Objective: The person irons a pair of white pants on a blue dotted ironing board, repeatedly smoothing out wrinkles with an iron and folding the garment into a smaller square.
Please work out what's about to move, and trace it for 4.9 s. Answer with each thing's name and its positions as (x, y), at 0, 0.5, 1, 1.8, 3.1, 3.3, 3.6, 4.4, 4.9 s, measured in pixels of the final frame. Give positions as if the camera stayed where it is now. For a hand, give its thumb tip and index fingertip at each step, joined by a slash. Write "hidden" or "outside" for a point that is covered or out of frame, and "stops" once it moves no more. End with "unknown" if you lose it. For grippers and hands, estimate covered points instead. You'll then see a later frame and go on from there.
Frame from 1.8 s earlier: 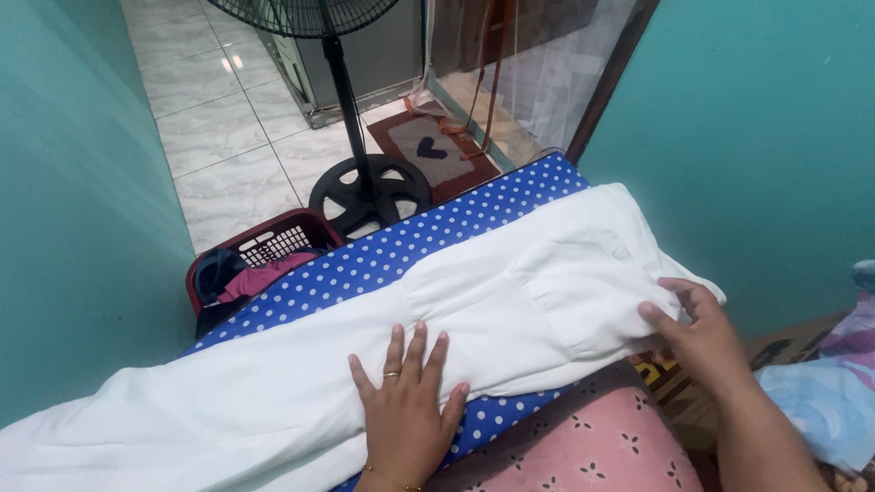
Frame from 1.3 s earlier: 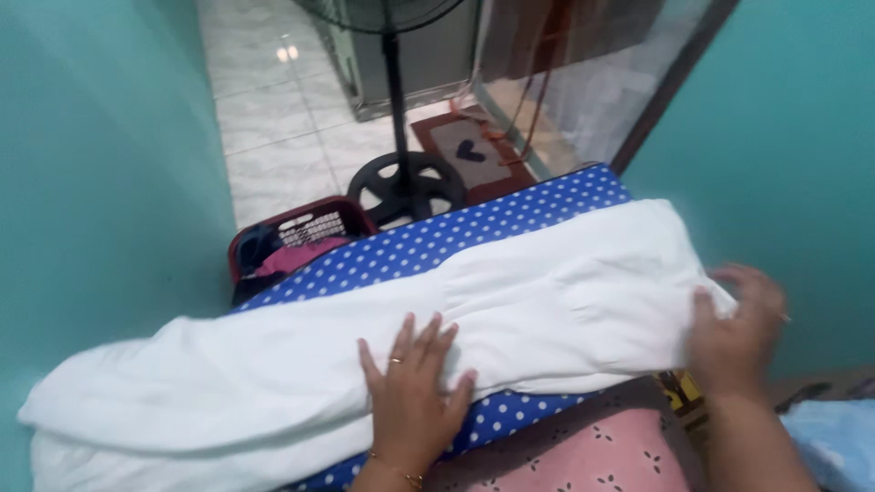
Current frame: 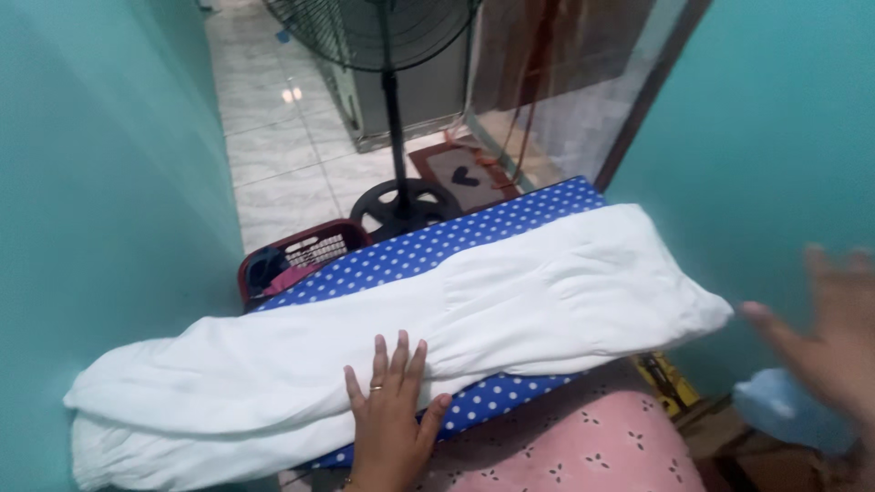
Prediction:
white clothes iron: hidden outside (696, 417) (352, 388) (467, 354) (406, 372) (335, 394) (537, 311) (619, 274)
left hand: (449, 395)/(419, 342) (529, 386)/(503, 326) (316, 391)/(311, 392) (265, 415)/(263, 430) (266, 412)/(265, 425) (266, 414)/(264, 428) (253, 419)/(253, 430) (313, 403)/(309, 396) (494, 339)/(471, 296)

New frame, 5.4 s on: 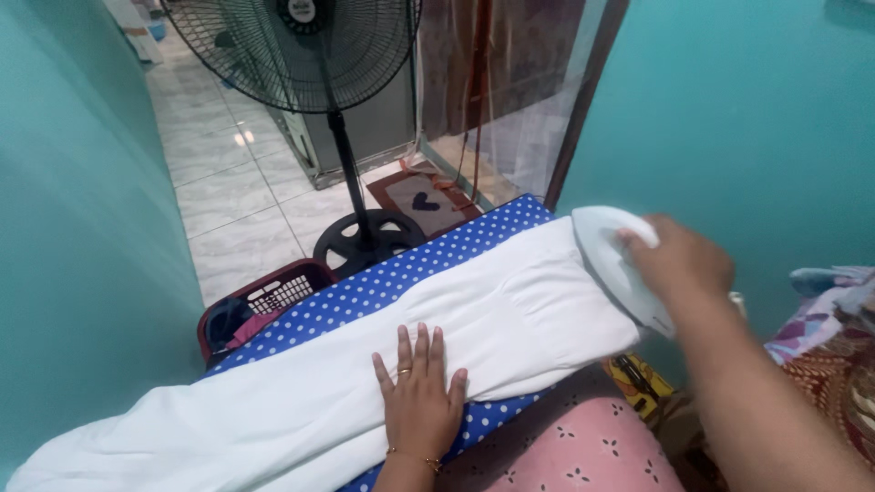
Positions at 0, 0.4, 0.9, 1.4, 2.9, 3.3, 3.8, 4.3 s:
white pants: (355, 369) (355, 369) (355, 369) (377, 370) (247, 435) (275, 424) (414, 376) (375, 386)
white clothes iron: (629, 267) outside outside hidden hidden hidden hidden hidden
left hand: (462, 369)/(434, 328) (460, 365)/(432, 325) (510, 372)/(492, 327) (469, 400)/(469, 355) outside/(56, 401) (34, 470)/(94, 404) (323, 395)/(343, 385) (255, 429)/(252, 399)
right hand: (624, 230)/(655, 219) outside (745, 355)/(773, 318) (643, 316)/(629, 313) (420, 329)/(425, 318) (418, 342)/(430, 287) (548, 304)/(584, 257) (489, 358)/(502, 289)

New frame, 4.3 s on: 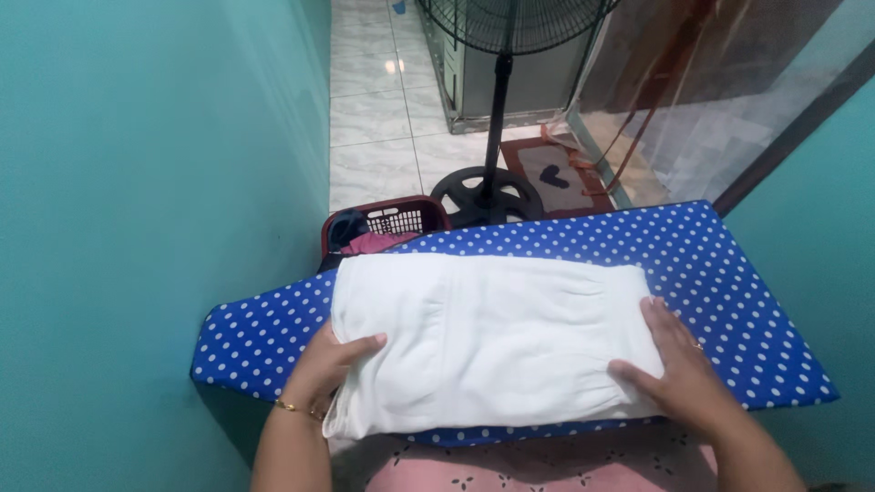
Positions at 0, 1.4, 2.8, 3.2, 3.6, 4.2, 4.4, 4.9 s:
white clothes iron: hidden hidden outside (687, 368) (658, 308) (676, 394) (671, 368) (662, 327)
left hand: (379, 333)/(378, 305) (447, 300)/(413, 258) (618, 392)/(571, 307) (463, 340)/(435, 296) (464, 356)/(439, 306) stops
right hand: (613, 363)/(649, 300) (581, 308)/(594, 269) outside (710, 330)/(733, 327) (675, 271)/(685, 242) (694, 365)/(701, 322) (683, 338)/(690, 297) (668, 289)/(676, 257)

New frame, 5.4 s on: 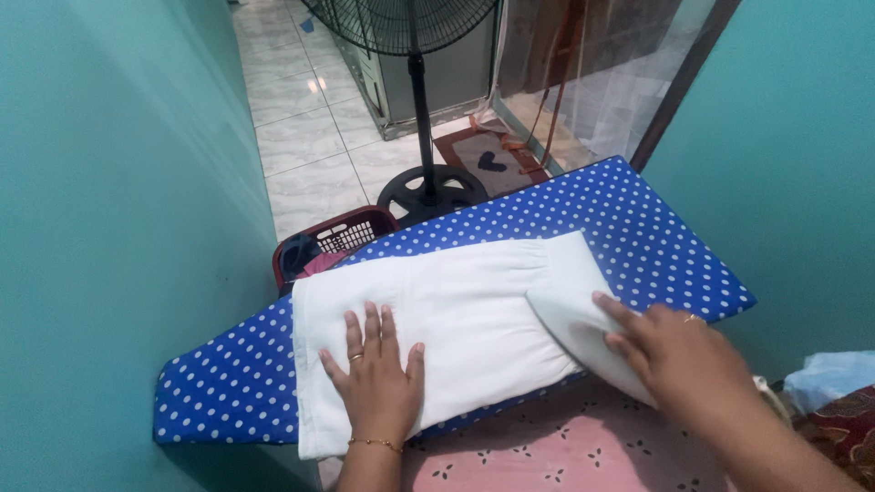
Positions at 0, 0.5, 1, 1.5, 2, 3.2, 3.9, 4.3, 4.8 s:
white pants: (448, 335) (448, 335) (448, 335) (448, 335) (448, 335) (447, 314) (460, 322) (448, 327) (450, 325)
white clothes iron: (599, 339) (525, 296) (462, 270) (561, 283) (519, 313) (408, 395) (450, 386) (498, 364) (328, 402)
left hand: (418, 349)/(384, 310) (421, 349)/(387, 309) (418, 346)/(382, 308) (418, 348)/(385, 305) (403, 348)/(380, 310) (309, 419)/(283, 401) (325, 429)/(284, 421) (323, 427)/(295, 413) (319, 430)/(293, 436)
right hand: (613, 337)/(599, 293) (509, 264)/(539, 265) (435, 248)/(475, 244) (541, 253)/(580, 242) (499, 296)/(542, 290) (392, 414)/(429, 374) (429, 394)/(470, 361) (479, 356)/(514, 323) (293, 412)/(338, 373)

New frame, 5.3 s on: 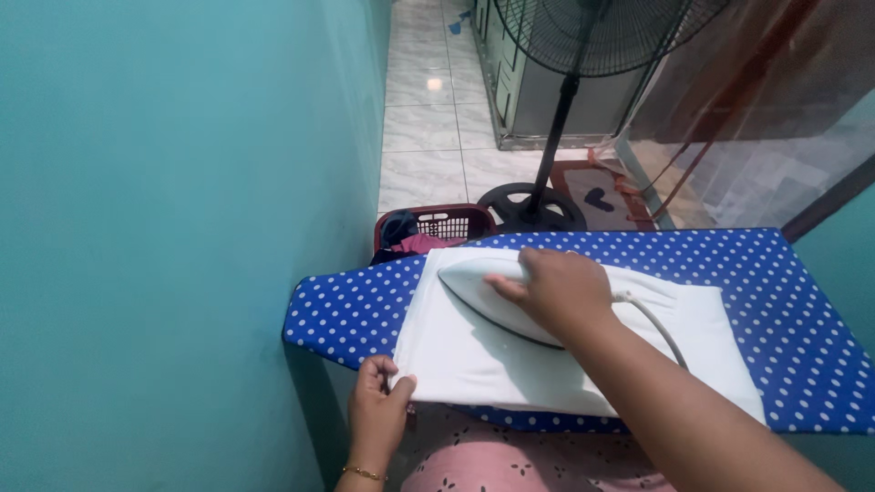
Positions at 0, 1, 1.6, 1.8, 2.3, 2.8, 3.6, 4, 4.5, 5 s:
white pants: (554, 348) (548, 340) (541, 335) (553, 337) (563, 337) (585, 340) (558, 343) (507, 322) (498, 345) (569, 350)
white clothes iron: (509, 294) (518, 263) (603, 317) (682, 337) (771, 333) (801, 324) (801, 324) (801, 324) (801, 324) (811, 309)
left hand: (411, 379)/(397, 371) (403, 382)/(381, 357) (396, 395)/(379, 352) (395, 394)/(377, 350) (394, 390)/(375, 346) (435, 351)/(433, 334) (477, 331)/(516, 322) (404, 285)/(437, 263) (315, 301)/(346, 274) (416, 338)/(406, 284)
right hand: (489, 281)/(532, 276) (492, 228)/(528, 223) (580, 294)/(614, 271) (667, 304)/(706, 288) (787, 300)/(819, 315) (739, 333)/(758, 318) (734, 448)/(719, 444) (712, 392)/(689, 375) (681, 341)/(695, 317) (742, 312)/(744, 262)

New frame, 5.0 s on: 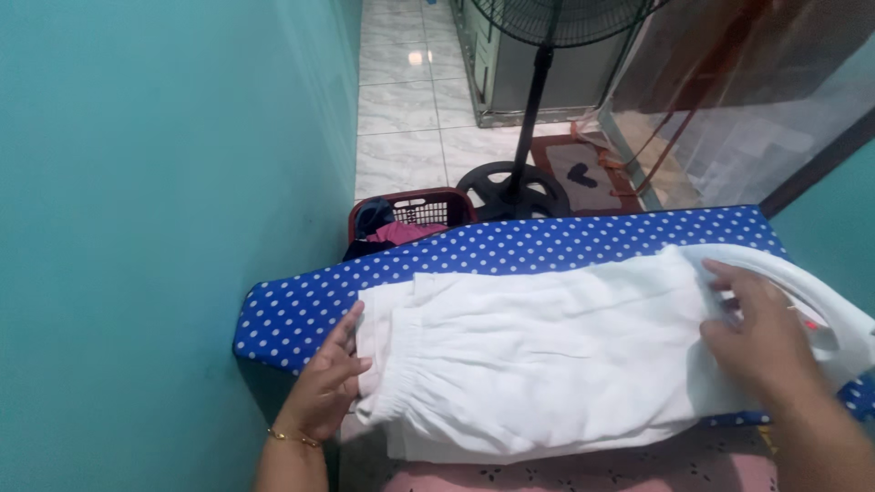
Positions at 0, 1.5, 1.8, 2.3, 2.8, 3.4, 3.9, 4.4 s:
white pants: (533, 362) (535, 348) (515, 344) (520, 342) (515, 336) (514, 353) (521, 333) (519, 321)
white clothes iron: (786, 307) (605, 303) (504, 279) (614, 303) (641, 337) (522, 326) (655, 355) (529, 368)
left hand: (364, 361)/(357, 300) (398, 283)/(377, 288) (392, 285)/(379, 298) (376, 291)/(371, 306) (373, 291)/(371, 294) (364, 304)/(355, 293) (364, 306)/(351, 293) (371, 310)/(360, 297)
right hand: (712, 318)/(715, 263) (589, 282)/(625, 266) (486, 263)/(530, 257) (601, 279)/(647, 276) (638, 312)/(677, 299) (500, 305)/(546, 297) (642, 322)/(691, 322) (516, 349)/(551, 335)

